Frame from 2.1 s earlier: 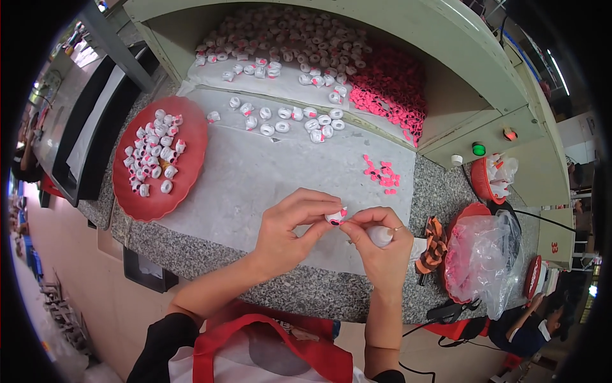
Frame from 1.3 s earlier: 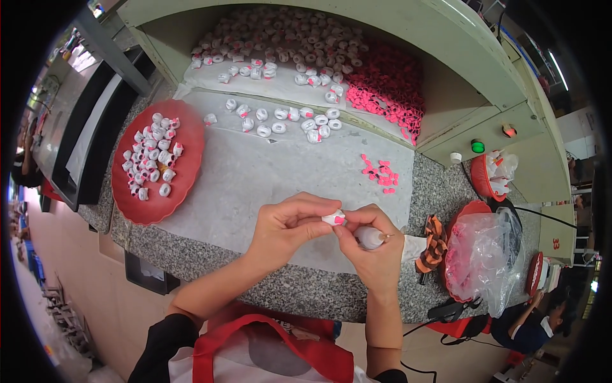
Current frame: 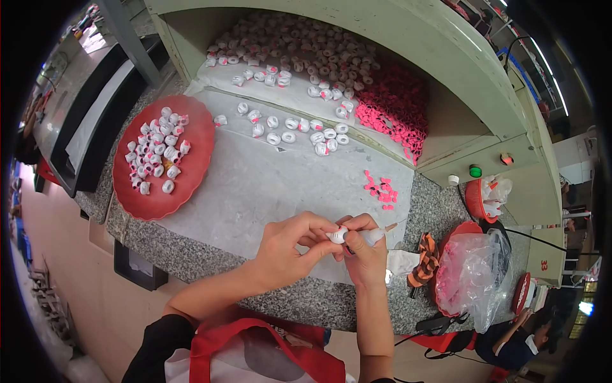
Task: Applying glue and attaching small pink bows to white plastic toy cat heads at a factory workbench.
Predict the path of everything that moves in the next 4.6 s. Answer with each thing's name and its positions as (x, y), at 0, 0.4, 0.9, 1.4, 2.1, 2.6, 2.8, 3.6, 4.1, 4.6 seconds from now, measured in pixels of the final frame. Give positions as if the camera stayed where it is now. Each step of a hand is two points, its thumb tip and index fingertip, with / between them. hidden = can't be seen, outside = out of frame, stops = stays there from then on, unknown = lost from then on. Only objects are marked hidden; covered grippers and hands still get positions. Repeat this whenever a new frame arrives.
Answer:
clear glue bottle: (373, 237) (369, 236) (368, 238) (360, 235) (371, 284) (369, 284) (368, 286) (375, 286) (378, 286) (413, 234)
white toy cat head: (288, 137) (288, 137) (288, 137) (282, 135) (332, 219) stops
left hand: (334, 245)/(332, 224) (337, 245)/(335, 228) (326, 245)/(329, 224) (265, 143)/(273, 129) (326, 233)/(331, 202) (324, 232)/(328, 203) (322, 232)/(327, 205) (326, 231)/(326, 203) (322, 232)/(322, 202) (324, 231)/(328, 205)
right hand: (347, 232)/(348, 226) (351, 234)/(349, 226) (339, 235)/(345, 227) (342, 233)/(356, 214) (356, 278)/(376, 265) (354, 277)/(372, 262) (353, 279)/(370, 267) (360, 277)/(377, 264) (365, 276)/(381, 264) (410, 229)/(412, 227)

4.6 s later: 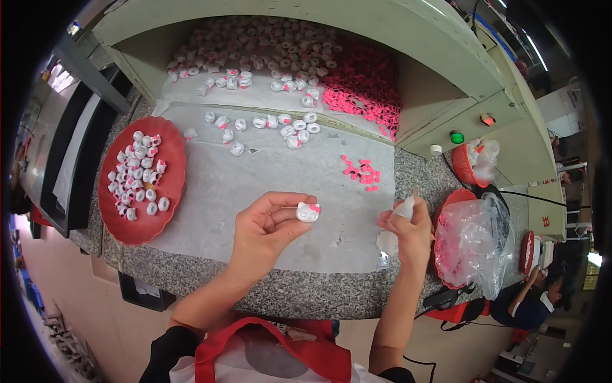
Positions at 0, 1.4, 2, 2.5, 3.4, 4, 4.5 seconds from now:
clear glue bottle: (403, 213) (363, 239) (358, 242) (359, 243) (332, 232) (373, 249) (357, 269)
white toy cat head: (308, 212) (321, 218) (321, 223) (318, 238) hidden hidden hidden
white toy cat head: (236, 148) (236, 148) (236, 148) (236, 148) (266, 176) (298, 205) (299, 214)
left hand: (305, 226)/(304, 199) (315, 234)/(318, 207) (313, 234)/(318, 215) (311, 249)/(308, 222) (245, 156)/(244, 146) (302, 215)/(300, 191) (302, 227)/(297, 197)
right hand: (398, 208)/(400, 205) (329, 228)/(337, 220) (328, 235)/(333, 220) (322, 244)/(331, 229) (303, 230)/(310, 215) (368, 243)/(375, 222) (344, 264)/(358, 245)

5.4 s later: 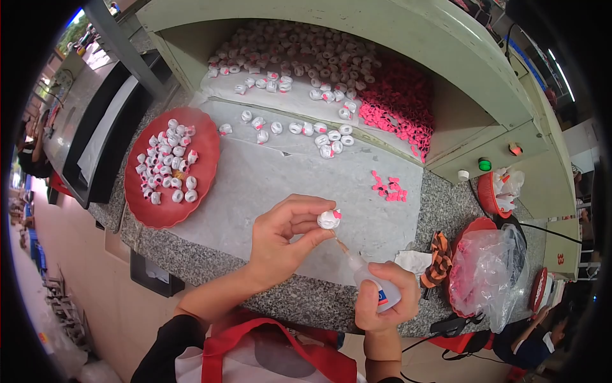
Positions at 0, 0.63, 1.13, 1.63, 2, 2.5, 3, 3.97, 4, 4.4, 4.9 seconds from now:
clear glue bottle: (377, 287) (415, 271) (371, 280) (395, 253) (382, 284) (377, 287) (382, 286) (384, 290) (384, 290) (408, 217) (395, 223)
white toy cat head: (329, 219) (351, 238) (344, 254) (338, 228) (338, 224) (337, 226) (339, 224) (339, 224) (340, 224) (336, 221) (336, 219)
crumpled white tissue: (413, 260) (409, 259) (353, 247) (429, 244) stops
left hand: (325, 231)/(326, 205) (337, 247)/(344, 214) (338, 252)/(349, 231) (337, 240)/(343, 210) (332, 238)/(340, 210) (331, 239)/(339, 212) (330, 238)/(337, 211) (330, 240)/(335, 210) (330, 240)/(335, 210) (328, 236)/(334, 208) (332, 232)/(336, 208)
right hand: (364, 278)/(377, 265) (415, 267)/(422, 263) (368, 255)/(376, 253) (384, 260)/(404, 237) (372, 278)/(387, 264) (366, 278)/(380, 265) (371, 279)/(386, 265) (373, 282)/(385, 269) (372, 282)/(385, 269) (396, 216)/(399, 207) (372, 222)/(374, 215)

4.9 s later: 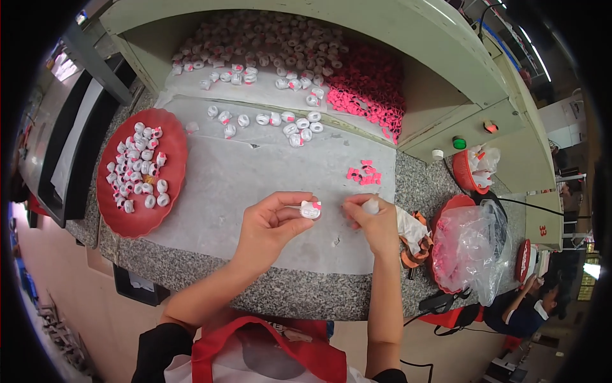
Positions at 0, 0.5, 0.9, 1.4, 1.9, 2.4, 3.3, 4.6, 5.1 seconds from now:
clear glue bottle: (371, 207) (351, 215) (346, 212) (357, 245) (361, 240) (358, 243) (361, 230) (391, 211) (373, 200)
white toy cat head: (310, 209) (295, 194) (294, 191) (318, 216) (322, 221) (321, 224) (323, 227) hidden hidden
white toy cat head: (229, 130) (229, 130) (229, 130) (229, 130) (229, 130) (229, 130) (229, 130) (341, 215) hidden
small pink bow: hidden hidden (331, 202) (319, 233) (321, 227) (326, 226) hidden hidden hidden
left hand: (308, 222)/(309, 197) (295, 209)/(292, 181) (295, 207)/(292, 179) (311, 226)/(319, 204) (312, 234)/(322, 211) (314, 232)/(324, 212) (316, 239)/(315, 222) (314, 212)/(330, 185) (325, 198)/(331, 193)
right hand: (348, 207)/(349, 200) (338, 209)/(346, 200) (338, 207)/(347, 199) (330, 240)/(332, 234) (332, 231)/(340, 223) (330, 235)/(332, 220) (327, 232)/(334, 220) (382, 216)/(396, 198) (372, 203)/(370, 190)

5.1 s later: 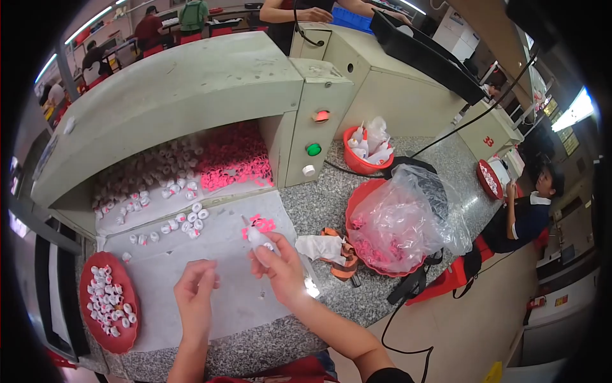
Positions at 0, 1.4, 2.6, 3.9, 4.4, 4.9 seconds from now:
red scalloped plate: (109, 303) (119, 279) (401, 188) (437, 22) (437, 10) (416, 9)
pile of white toy cat heads: (108, 300) (104, 289) (406, 177) (433, 16) (439, 6) (415, 4)
left hand: (211, 268)/(216, 261) (100, 342)/(85, 321) (299, 271)/(299, 247) (278, 276)/(276, 261) (264, 264)/(265, 254) (265, 260)/(265, 254)
right hand: (258, 249)/(257, 237) (164, 316)/(154, 288) (458, 234)/(449, 206) (472, 35)/(464, 31) (459, 15)/(456, 13) (442, 7)/(440, 8)

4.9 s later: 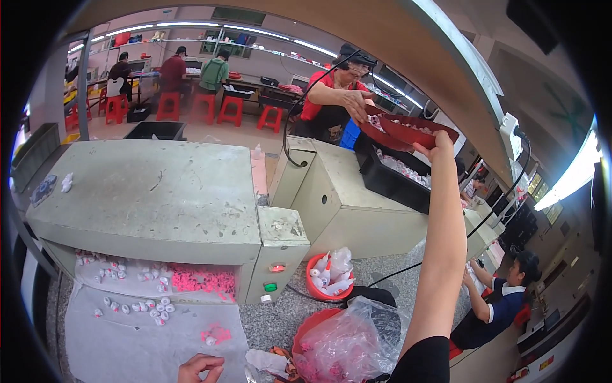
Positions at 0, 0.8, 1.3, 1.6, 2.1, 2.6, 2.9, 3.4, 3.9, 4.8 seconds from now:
clear glue bottle: hidden hidden hidden hidden hidden (225, 355) (220, 351) outside outside outside
red scalloped plate: (406, 132) (413, 135) (417, 118) (436, 235) (75, 351) (72, 356) stops
white toy cat head: hidden hidden hidden hidden (142, 335) (153, 332) (160, 330) (164, 366) (162, 369) (160, 371)
pile of white toy cat heads: (406, 127) (399, 144) hidden hidden hidden hidden hidden hidden hidden hidden
left hand: (219, 368)/(220, 362) (198, 367)/(203, 361) (210, 372)/(213, 366) outside/(185, 361) unknown
right hand: (432, 131)/(431, 130) (421, 137)/(450, 131) (449, 145)/(444, 117) (451, 328)/(486, 301) outside (218, 368)/(235, 350) (210, 356)/(221, 346) outside/(209, 378) outside outside

